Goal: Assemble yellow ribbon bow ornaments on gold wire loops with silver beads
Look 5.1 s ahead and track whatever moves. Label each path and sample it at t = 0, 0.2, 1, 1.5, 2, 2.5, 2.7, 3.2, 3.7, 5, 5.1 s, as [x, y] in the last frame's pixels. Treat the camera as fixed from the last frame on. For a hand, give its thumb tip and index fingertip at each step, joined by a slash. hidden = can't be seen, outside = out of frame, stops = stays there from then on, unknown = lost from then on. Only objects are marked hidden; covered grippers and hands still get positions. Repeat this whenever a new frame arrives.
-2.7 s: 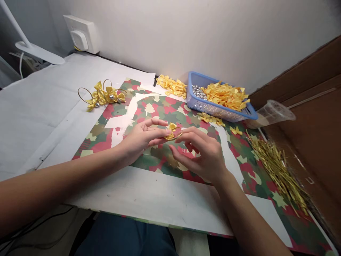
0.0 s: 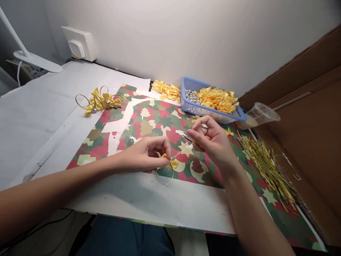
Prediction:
yellow ribbon bow on a gold wire loop: [168, 165] [168, 165] [169, 161] [161, 155] [163, 156] [164, 159] [165, 159] [165, 159] stops
left hand: [169, 164]/[167, 160] [168, 165]/[165, 161] [171, 156]/[167, 154] [161, 156]/[163, 157] [164, 157]/[164, 154] [167, 156]/[164, 158] [167, 157]/[164, 159] [167, 157]/[163, 159] [167, 157]/[164, 156] [163, 155]/[166, 156] [163, 155]/[166, 156]
right hand: [188, 130]/[196, 130] [189, 128]/[197, 129] [180, 162]/[183, 163] [174, 163]/[180, 160] [176, 154]/[182, 158] [179, 154]/[184, 156] [180, 146]/[183, 151] [179, 141]/[183, 148] [181, 140]/[184, 145] stops

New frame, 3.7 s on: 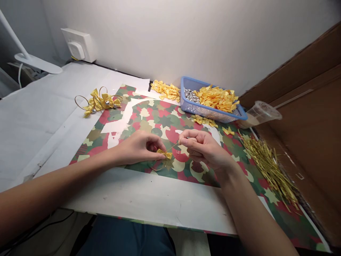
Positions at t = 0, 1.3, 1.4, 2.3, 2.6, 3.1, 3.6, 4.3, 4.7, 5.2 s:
yellow ribbon bow on a gold wire loop: [164, 156] [166, 158] [166, 158] [166, 157] [167, 153] [164, 151] [164, 150] stops
left hand: [166, 157]/[163, 156] [162, 155]/[165, 156] [162, 155]/[165, 156] [162, 155]/[165, 153] [163, 153]/[164, 148] [162, 151]/[163, 145] [163, 152]/[163, 145] [163, 151]/[163, 143] [165, 149]/[164, 143] [167, 147]/[164, 143]
right hand: [180, 140]/[183, 145] [179, 139]/[182, 144] [179, 139]/[182, 144] [180, 136]/[183, 142] [173, 140]/[175, 142] [170, 149]/[168, 151] [169, 149]/[167, 151] [173, 147]/[172, 143] [173, 146]/[171, 144] [171, 146]/[168, 148]

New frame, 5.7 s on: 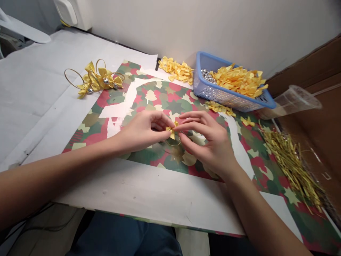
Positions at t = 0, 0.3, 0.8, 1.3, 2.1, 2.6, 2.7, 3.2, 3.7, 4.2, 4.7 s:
right hand: [182, 133]/[175, 134] [178, 133]/[171, 133] [177, 131]/[175, 129] [179, 135]/[174, 124] [185, 125]/[187, 131] [178, 133]/[179, 132] [178, 135]/[177, 134] stops

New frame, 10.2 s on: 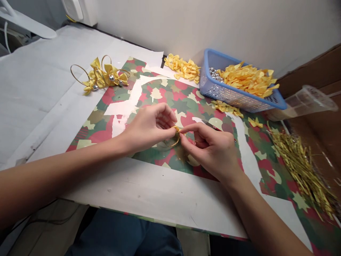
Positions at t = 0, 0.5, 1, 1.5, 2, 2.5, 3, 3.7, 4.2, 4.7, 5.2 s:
right hand: [184, 136]/[183, 138] [185, 136]/[185, 137] [185, 135]/[184, 137] [186, 135]/[185, 136] [186, 135]/[186, 136] [187, 133]/[187, 135] [187, 133]/[187, 135] [189, 134]/[189, 136] [190, 133]/[191, 136] [187, 134]/[188, 136] [186, 133]/[186, 134]

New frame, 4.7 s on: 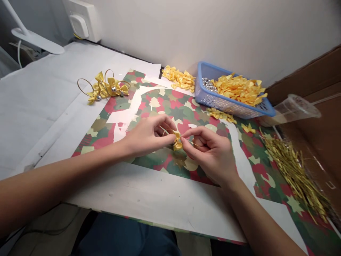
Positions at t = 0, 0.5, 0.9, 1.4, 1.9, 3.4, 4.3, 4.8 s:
yellow ribbon bow on a gold wire loop: [177, 140] [175, 137] [179, 141] [182, 143] [182, 133] [195, 170] [181, 135] [179, 138]
left hand: [175, 138]/[176, 134] [174, 137]/[177, 133] [179, 141]/[179, 141] [183, 144]/[184, 141] [182, 139]/[179, 139] [188, 174]/[191, 174] [182, 140]/[178, 143] [181, 142]/[173, 144]
right hand: [184, 140]/[184, 142] [183, 139]/[183, 140] [186, 134]/[185, 139] [189, 133]/[188, 138] [187, 130]/[193, 140] [206, 157]/[198, 168] [215, 123]/[214, 140] [260, 113]/[245, 126]

